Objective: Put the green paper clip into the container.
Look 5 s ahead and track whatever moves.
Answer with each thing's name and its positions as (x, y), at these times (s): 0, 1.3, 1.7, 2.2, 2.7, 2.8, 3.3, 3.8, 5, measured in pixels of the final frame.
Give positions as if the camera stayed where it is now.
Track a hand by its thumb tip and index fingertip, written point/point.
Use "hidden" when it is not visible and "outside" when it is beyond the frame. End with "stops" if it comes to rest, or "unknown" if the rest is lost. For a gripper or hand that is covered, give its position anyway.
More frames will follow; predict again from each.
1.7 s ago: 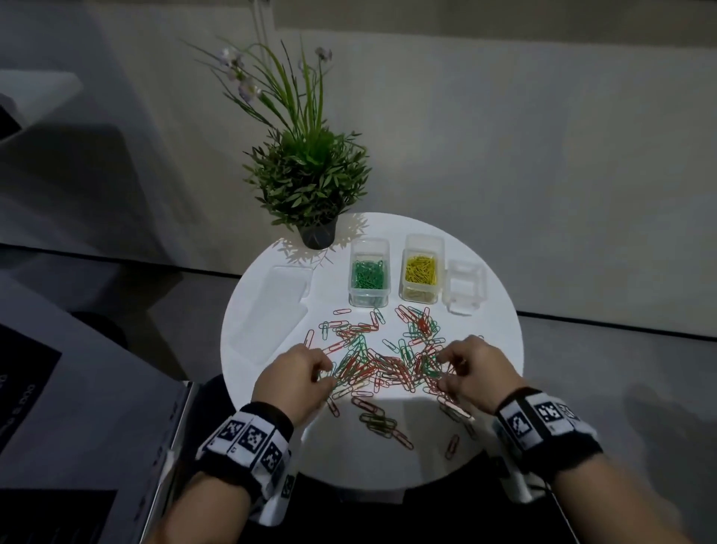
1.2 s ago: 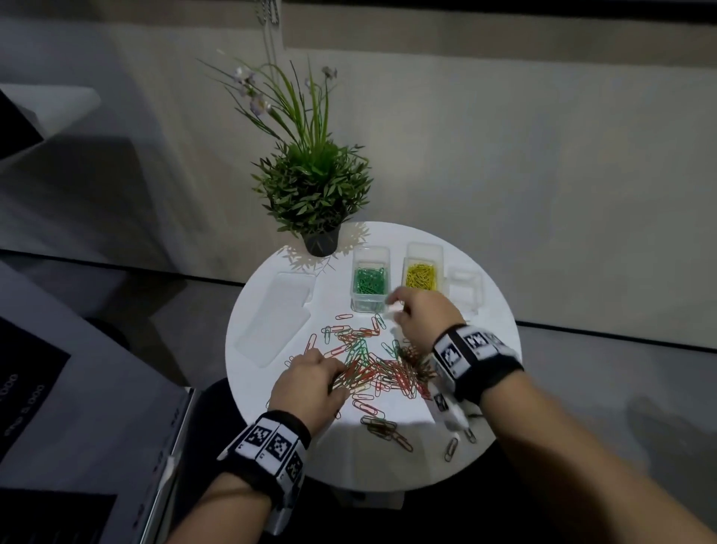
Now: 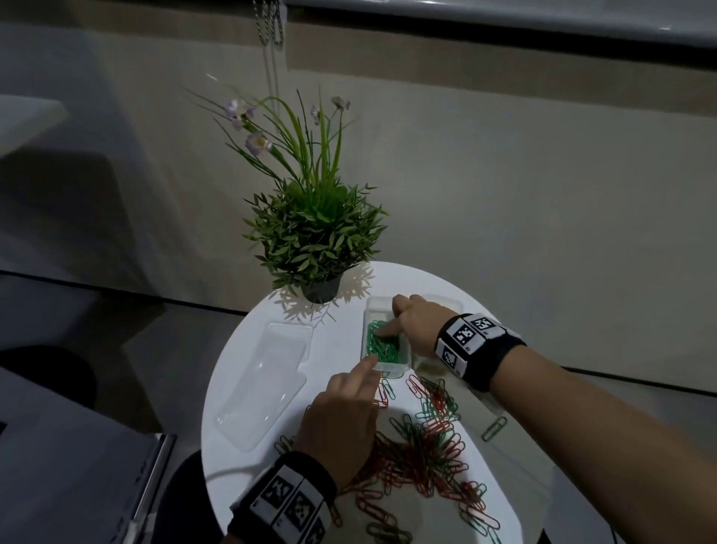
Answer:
left hand: (372, 414)/(381, 382) (365, 405)/(382, 365) (363, 408)/(384, 365) (369, 407)/(385, 369) (377, 329)/(383, 325) (378, 334)/(383, 330) (333, 383)/(343, 394) (321, 444)/(330, 441) (320, 486)/(318, 479)
right hand: (403, 341)/(378, 327) (394, 325)/(385, 328) (378, 344)/(381, 330) (398, 323)/(384, 326) (392, 316)/(391, 316) (392, 321)/(390, 322) (395, 320)/(384, 317) (476, 471)/(465, 471) (402, 429)/(395, 439)

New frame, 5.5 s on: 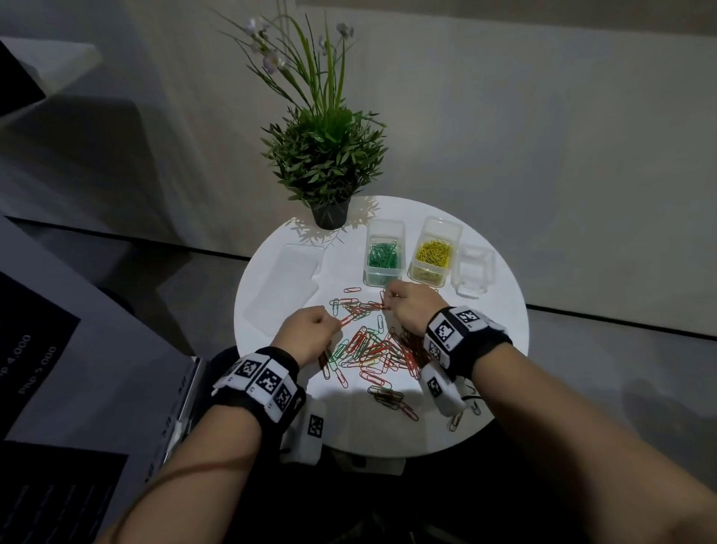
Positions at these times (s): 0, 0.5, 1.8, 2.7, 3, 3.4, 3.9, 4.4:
left hand: (334, 323)/(333, 334) (335, 336)/(338, 342) (333, 337)/(333, 343) (340, 342)/(340, 342) (340, 337)/(336, 338) (326, 323)/(338, 332) (345, 331)/(347, 331) (355, 335)/(349, 334)
right hand: (392, 299)/(387, 308) (398, 322)/(393, 327) (391, 319)/(392, 324) (407, 310)/(407, 313) (411, 310)/(394, 316) (374, 320)/(372, 323) (393, 322)/(394, 326) (402, 329)/(401, 341)

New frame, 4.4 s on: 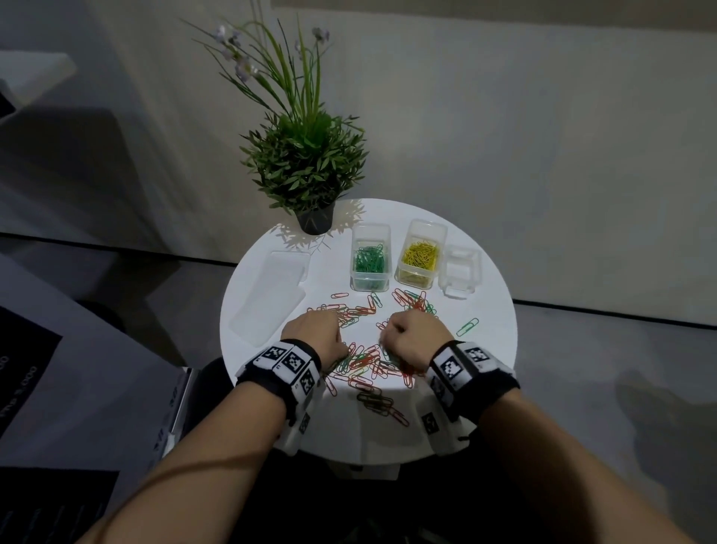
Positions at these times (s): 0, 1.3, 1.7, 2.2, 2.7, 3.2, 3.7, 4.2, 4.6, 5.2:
left hand: (343, 341)/(337, 340) (331, 339)/(327, 350) (330, 339)/(334, 343) (322, 321)/(325, 329) (288, 334)/(301, 342) (331, 335)/(335, 331) (313, 326)/(310, 335) (287, 344)/(297, 346) (310, 348)/(320, 344) (277, 328)/(274, 338)
right hand: (390, 334)/(390, 345) (394, 346)/(387, 337) (392, 348)/(388, 339) (379, 318)/(380, 330) (362, 325)/(356, 333) (366, 327)/(356, 321) (361, 324)/(355, 328) (363, 330)/(361, 324) (363, 325)/(368, 328) (351, 343)/(332, 341)

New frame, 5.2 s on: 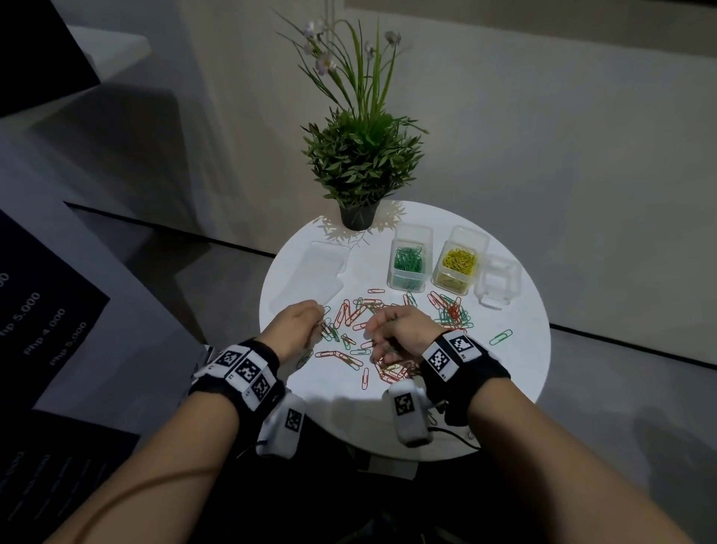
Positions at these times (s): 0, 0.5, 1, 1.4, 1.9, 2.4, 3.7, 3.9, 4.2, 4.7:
bunch of green paper clips: hidden hidden hidden (363, 297) (395, 244) hidden hidden hidden hidden hidden
bunch of green paper clips: (393, 342) (405, 329) (417, 316) (427, 305) (431, 232) hidden hidden hidden hidden hidden
left hand: (318, 313)/(316, 323) (309, 332)/(304, 339) (320, 331)/(309, 345) (372, 283)/(377, 289) (392, 203)/(410, 227) (389, 206)/(404, 223) (402, 351)/(403, 349) (406, 358)/(412, 349) (389, 340)/(396, 339) (390, 334)/(388, 338)
right hand: (386, 338)/(368, 333) (370, 345)/(364, 348) (394, 316)/(394, 324) (415, 291)/(405, 287) (431, 199)/(418, 217) (414, 209)/(411, 215) (446, 338)/(426, 322) (444, 332)/(434, 328) (430, 335)/(439, 329) (465, 318)/(449, 318)

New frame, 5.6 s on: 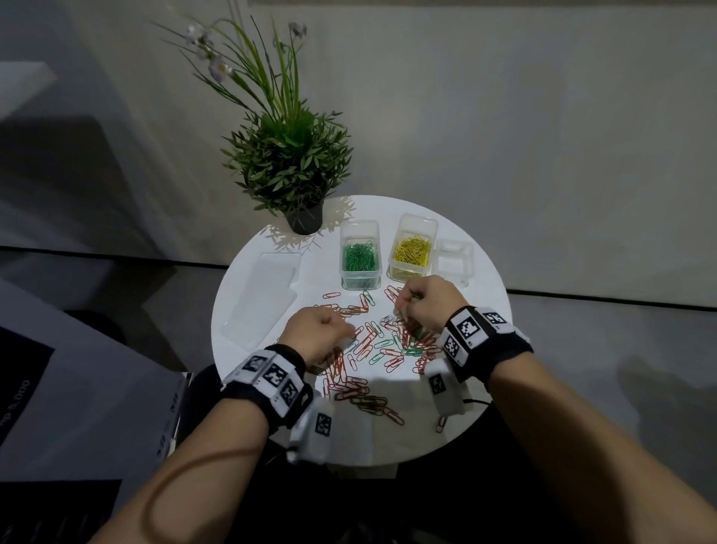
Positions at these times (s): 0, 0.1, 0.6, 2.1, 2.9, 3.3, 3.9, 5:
left hand: (350, 325)/(346, 336) (351, 343)/(347, 344) (341, 324)/(337, 327) (355, 309)/(351, 315) (375, 325)/(379, 316) (369, 323)/(364, 326) (367, 333)/(376, 344) (365, 319)/(364, 334)
right hand: (405, 310)/(397, 309) (409, 307)/(401, 310) (384, 326)/(382, 314) (392, 325)/(401, 321) (404, 330)/(402, 331) (400, 337)/(400, 336) (451, 330)/(432, 327) (428, 320)/(428, 323)

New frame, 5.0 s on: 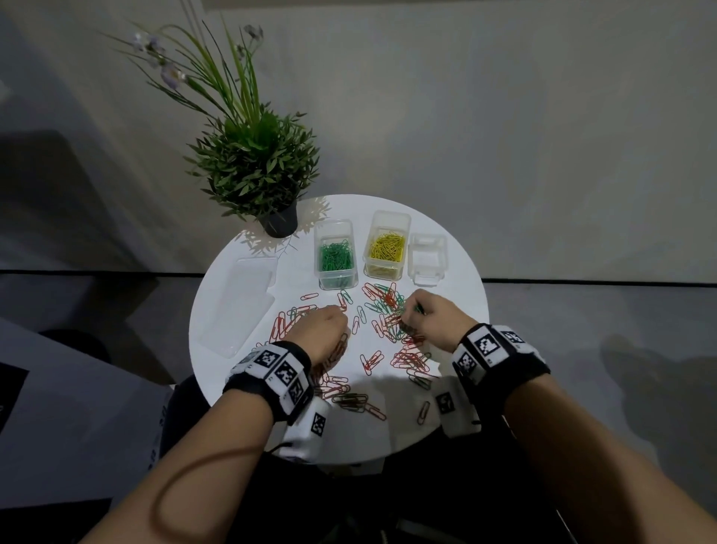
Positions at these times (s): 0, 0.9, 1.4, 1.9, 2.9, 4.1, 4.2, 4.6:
bunch of green paper clips: (419, 308) (416, 306) hidden hidden (373, 237) hidden hidden hidden
left hand: (342, 318)/(342, 332) (355, 308)/(358, 312) (355, 296)/(367, 300) (371, 310)/(363, 315) (327, 221)/(334, 225) (386, 320)/(377, 313) (375, 315)/(374, 316) (361, 306)/(368, 309)
right hand: (405, 314)/(404, 318) (413, 300)/(399, 292) (407, 297)/(397, 288) (415, 308)/(405, 301) (367, 232)/(367, 233) (403, 334)/(414, 320) (403, 328)/(409, 322) (422, 323)/(411, 322)

